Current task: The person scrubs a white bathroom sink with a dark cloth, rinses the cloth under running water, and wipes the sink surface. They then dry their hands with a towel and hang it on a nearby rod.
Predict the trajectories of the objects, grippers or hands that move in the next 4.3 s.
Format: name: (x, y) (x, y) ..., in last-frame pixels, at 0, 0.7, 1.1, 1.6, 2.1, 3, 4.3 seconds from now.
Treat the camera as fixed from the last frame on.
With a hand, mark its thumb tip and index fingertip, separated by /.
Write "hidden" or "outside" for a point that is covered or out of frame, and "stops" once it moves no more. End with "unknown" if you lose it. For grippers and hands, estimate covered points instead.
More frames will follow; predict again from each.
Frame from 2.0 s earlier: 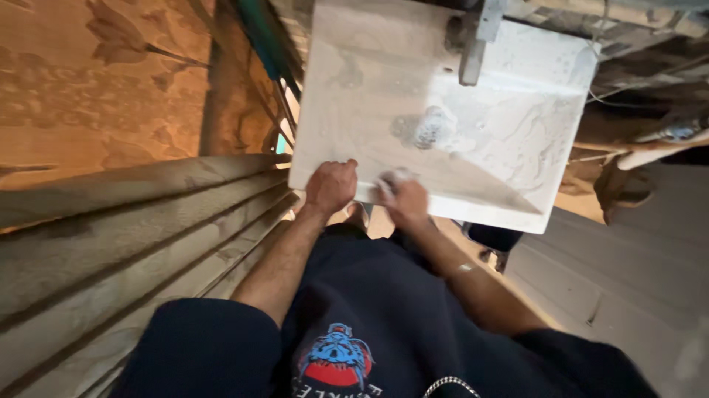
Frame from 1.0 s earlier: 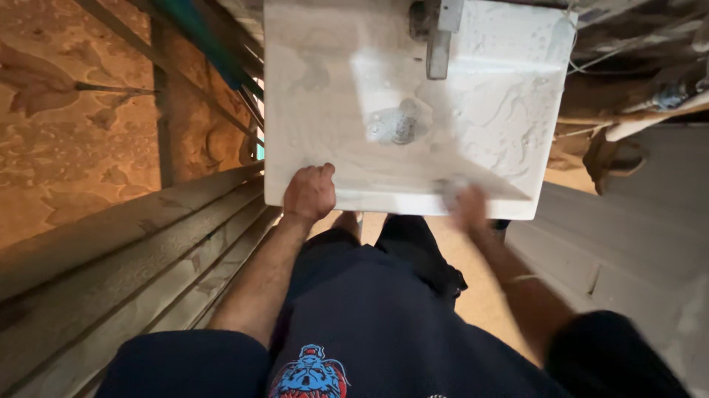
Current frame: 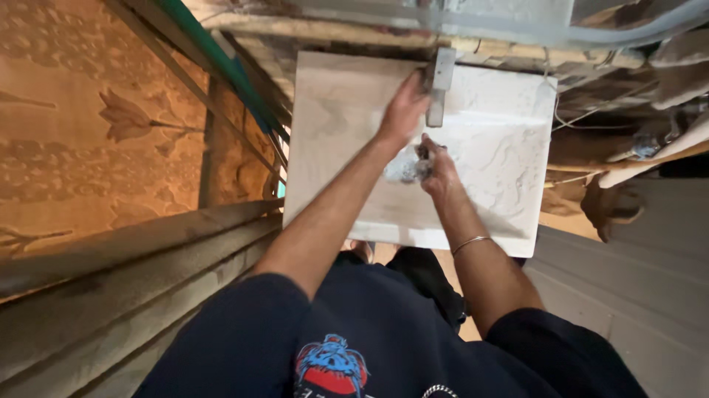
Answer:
dark scrubbing cloth: (425, 161) (421, 149) (419, 144) (422, 152) (418, 149) (413, 140) (411, 170)
left hand: (423, 101)/(413, 76) (418, 148)/(409, 135) (408, 145)/(406, 135) (401, 141)/(402, 133) (383, 136)/(387, 136) (392, 136)/(400, 135) (381, 165)/(382, 157)
right hand: (430, 134)/(425, 139) (434, 130)/(422, 133) (436, 134)/(427, 130) (446, 145)/(443, 147) (462, 138)/(457, 144) (436, 129)/(425, 132) (420, 166)/(423, 163)

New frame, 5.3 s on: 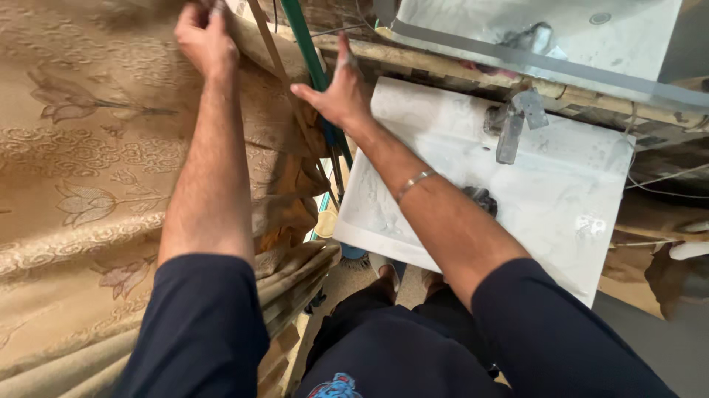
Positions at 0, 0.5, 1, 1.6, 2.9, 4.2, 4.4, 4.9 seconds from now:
dark scrubbing cloth: (481, 200) (481, 200) (481, 200) (481, 200) (481, 200) (481, 200) (466, 203) (482, 191)
tan floral curtain: (127, 155) (144, 130) (155, 128) (158, 110) (192, 89) (200, 118) stops
green pole: (308, 55) (306, 28) (327, 26) (276, 18) (268, 5) (305, 72) stops
thin wooden stick: (282, 77) (311, 54) (346, 26) (288, 18) (283, 10) (293, 80) stops
left hand: (220, 9)/(216, 6) (311, 84)/(315, 82) (340, 124)/(336, 118) (331, 118)/(327, 109) (326, 89)/(313, 83) (378, 172)/(361, 154) (425, 212)/(425, 200) (411, 216)/(412, 205)
right hand: (294, 90)/(349, 30) (285, 61)/(313, 15) (327, 93)/(322, 89) (295, 74)/(284, 55) (391, 67)/(389, 57) (479, 208)/(504, 194) (455, 213)/(467, 195) (486, 187)/(477, 179)

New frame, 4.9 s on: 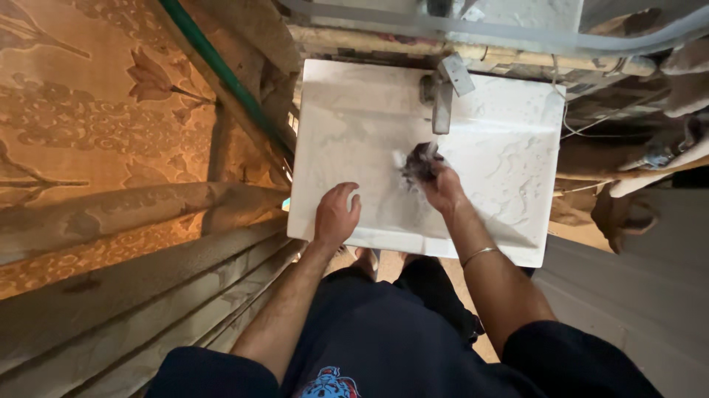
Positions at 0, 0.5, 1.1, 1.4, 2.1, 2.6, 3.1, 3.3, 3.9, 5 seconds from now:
dark scrubbing cloth: (422, 163) (439, 160) (434, 156) (420, 168) (434, 162) (443, 166) (449, 166) (450, 157) (448, 150) (428, 156)
left hand: (357, 197)/(357, 187) (420, 162)/(420, 157) (387, 132)/(390, 125) (369, 122)/(374, 116) (328, 117)/(331, 111) (390, 142)/(403, 139) (426, 157)/(408, 134) (429, 180)/(425, 149) (418, 158)/(425, 140) (423, 157)/(424, 152)
right hand: (433, 158)/(423, 151) (456, 149)/(440, 146) (459, 144)/(453, 143) (445, 180)/(460, 182) (508, 155)/(504, 155) (462, 143)/(449, 135) (446, 147)/(432, 145) (459, 137)/(445, 139) (470, 151)/(474, 149) (420, 170)/(423, 164)

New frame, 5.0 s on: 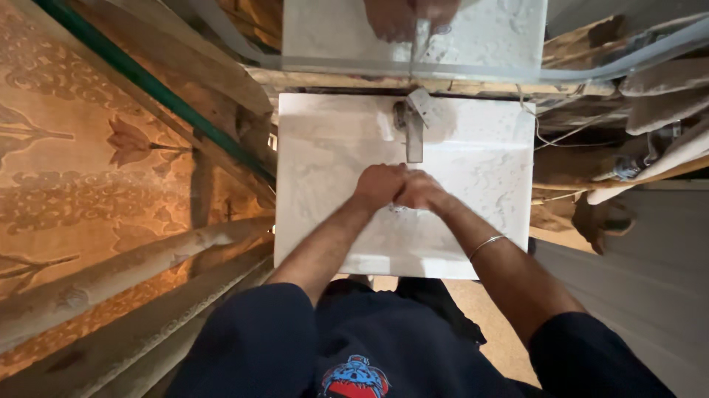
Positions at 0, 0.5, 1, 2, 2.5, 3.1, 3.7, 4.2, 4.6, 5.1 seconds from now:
dark scrubbing cloth: (401, 188) (409, 175) (413, 185) (410, 177) (409, 174) (431, 185) (515, 240) outside outside outside
left hand: (401, 182)/(402, 177) (405, 186)/(402, 182) (402, 184)/(411, 179) (401, 181)/(398, 176) (411, 200)/(399, 196) (427, 154)/(437, 124) (401, 202)/(404, 182) (416, 254)/(421, 236) (523, 283)/(533, 267) (620, 346)/(631, 332)
right hand: (398, 195)/(401, 188) (411, 181)/(414, 171) (404, 183)/(401, 177) (408, 176)/(410, 176) (403, 180)/(402, 177) (424, 191)/(426, 190) (525, 239)/(511, 230) outside outside outside

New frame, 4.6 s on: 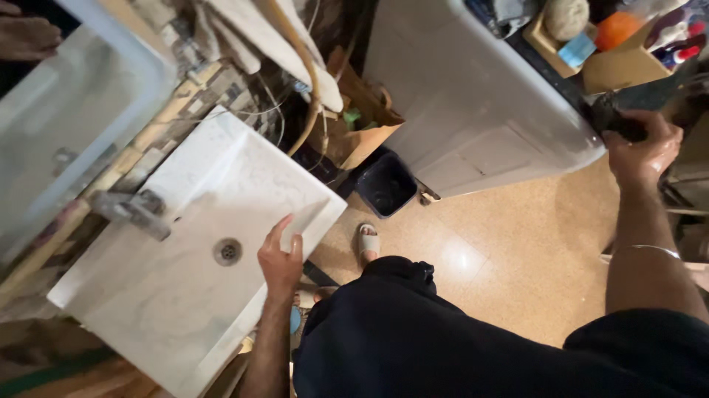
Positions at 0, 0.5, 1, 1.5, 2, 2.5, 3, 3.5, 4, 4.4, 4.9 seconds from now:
dark scrubbing cloth: (620, 119) (617, 106) stops
left hand: (296, 233)/(290, 216) (380, 201)/(376, 186) (403, 192)/(401, 168) (533, 244)/(546, 220) outside outside outside outside outside outside outside
right hand: (618, 143)/(631, 126) (618, 124)/(638, 108) (565, 170)/(561, 163) (613, 290)/(581, 287) outside outside outside outside outside outside outside

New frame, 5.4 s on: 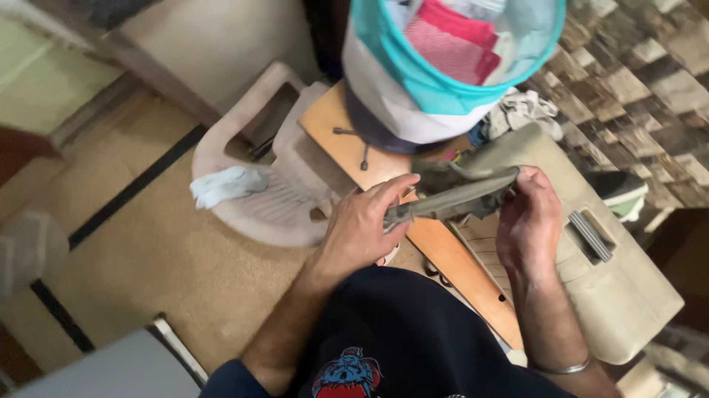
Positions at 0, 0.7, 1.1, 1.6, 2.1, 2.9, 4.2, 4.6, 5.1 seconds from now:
olive-grey towel: (454, 197) outside outside outside outside outside outside outside outside
left hand: (406, 226)/(411, 180) outside outside outside outside outside outside outside outside
right hand: (521, 178)/(508, 173) outside outside outside outside outside outside outside outside

